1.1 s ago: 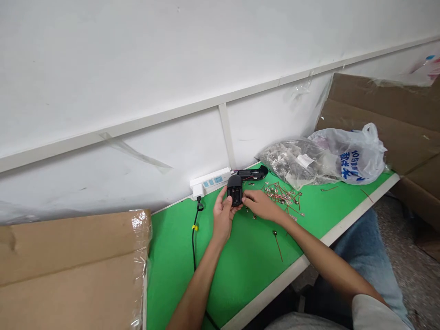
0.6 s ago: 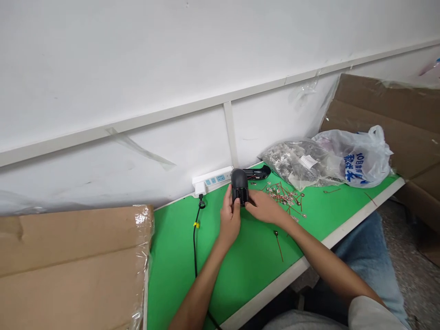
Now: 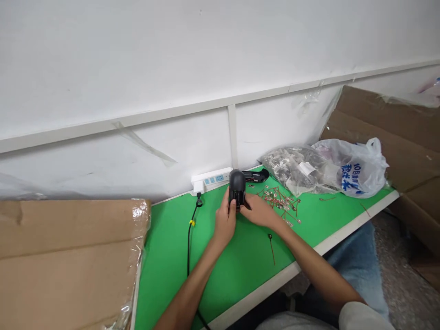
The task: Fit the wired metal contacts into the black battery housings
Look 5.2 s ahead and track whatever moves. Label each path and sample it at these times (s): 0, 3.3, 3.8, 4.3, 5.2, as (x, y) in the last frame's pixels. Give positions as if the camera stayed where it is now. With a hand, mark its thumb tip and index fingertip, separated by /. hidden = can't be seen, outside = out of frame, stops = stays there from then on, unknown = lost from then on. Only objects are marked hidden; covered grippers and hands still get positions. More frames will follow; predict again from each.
black battery housing: (256, 176) (265, 177) (270, 196) (258, 194) (235, 190)
left hand: (236, 201)/(230, 188) (131, 301)/(123, 283) (262, 200)/(269, 182) (249, 198)/(254, 185) (232, 197)/(231, 185)
right hand: (240, 206)/(239, 206) (267, 176)/(269, 177) (258, 172)/(262, 188) (259, 174)/(261, 188) (252, 203)/(250, 205)

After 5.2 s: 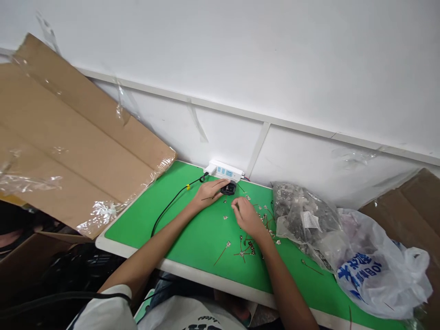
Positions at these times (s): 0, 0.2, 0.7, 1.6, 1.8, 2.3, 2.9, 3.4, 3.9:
black battery housing: (228, 188) (231, 188) (227, 182) (224, 177) (226, 178) (229, 180) (226, 177) stops
left hand: (223, 193)/(230, 183) (229, 192)/(231, 182) (228, 183)/(226, 183) (225, 178)/(223, 178) (227, 179)/(225, 179) (229, 180)/(227, 183) (226, 178)/(225, 180) stops
right hand: (233, 207)/(230, 208) (238, 200)/(238, 196) (236, 208)/(234, 207) (248, 202)/(246, 199) (249, 205)/(249, 201) (250, 206)/(249, 207) (224, 224)/(227, 201) (247, 208)/(248, 202) (243, 210)/(244, 205)

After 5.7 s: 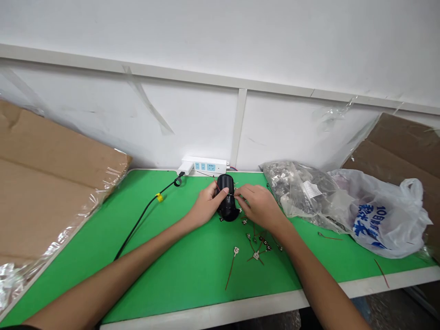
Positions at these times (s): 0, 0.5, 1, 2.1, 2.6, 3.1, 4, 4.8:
black battery housing: (227, 197) (230, 192) (236, 195) hidden (228, 202) (230, 201) (225, 198) (226, 215)
metal contact with red wire: (232, 194) (232, 192) (238, 195) (235, 198) (234, 199) (241, 207) (228, 201) (231, 221)
left hand: (228, 189)/(228, 187) (229, 193)/(233, 183) (236, 203)/(236, 179) unknown
right hand: (238, 198)/(236, 198) (241, 195)/(240, 196) (242, 196)/(241, 196) (235, 194)/(234, 197) (233, 196)/(231, 198) (233, 195)/(233, 198) (238, 191)/(233, 196) (234, 216)/(234, 183)

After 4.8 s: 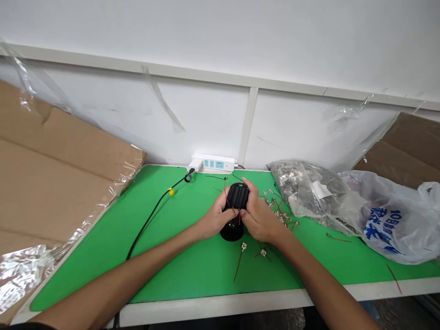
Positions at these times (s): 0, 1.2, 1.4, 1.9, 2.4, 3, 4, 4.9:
black battery housing: (235, 210) (235, 212) (236, 213) (234, 210) (232, 203) (237, 202) (234, 205) (247, 222)
metal contact with red wire: (239, 216) hidden hidden hidden hidden hidden (246, 226) hidden
left hand: (240, 211)/(242, 190) (243, 213)/(246, 194) (243, 214)/(246, 196) (242, 213)/(244, 195) (232, 197)/(242, 192) (236, 198)/(241, 195) (242, 212)/(246, 197) (247, 225)/(256, 211)
right hand: (243, 212)/(243, 180) (240, 214)/(244, 185) (240, 214)/(244, 185) (239, 212)/(244, 184) (250, 191)/(246, 180) (242, 197)/(242, 199) (247, 191)/(233, 197) (250, 200)/(232, 205)

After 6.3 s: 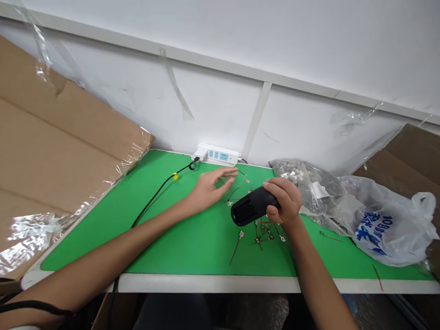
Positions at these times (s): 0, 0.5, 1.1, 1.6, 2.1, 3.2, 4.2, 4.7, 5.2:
black battery housing: (254, 205) (257, 194) (239, 169) (235, 164) (235, 166) (237, 166) (233, 162) stops
metal contact with thin wire: hidden hidden hidden hidden hidden (260, 189) (231, 184) (233, 183) (235, 182)
left hand: (235, 182)/(239, 173) (244, 192)/(242, 202) (235, 177)/(233, 179) (232, 174)/(230, 173) (233, 175)/(230, 173) (234, 177)/(232, 172) (233, 181)/(229, 172) stops
right hand: (268, 208)/(262, 187) (268, 191)/(265, 174) (260, 193)/(256, 192) (283, 185)/(279, 185) (290, 213)/(288, 213) (261, 187)/(261, 187) (234, 178)/(236, 180) (235, 178)/(237, 180) (235, 178)/(239, 181)

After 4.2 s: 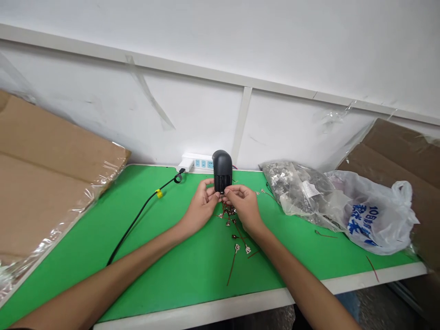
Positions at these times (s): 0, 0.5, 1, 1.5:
right hand: (225, 189)/(226, 191) (225, 188)/(228, 190) (226, 189)/(230, 191) (317, 225)/(311, 219)

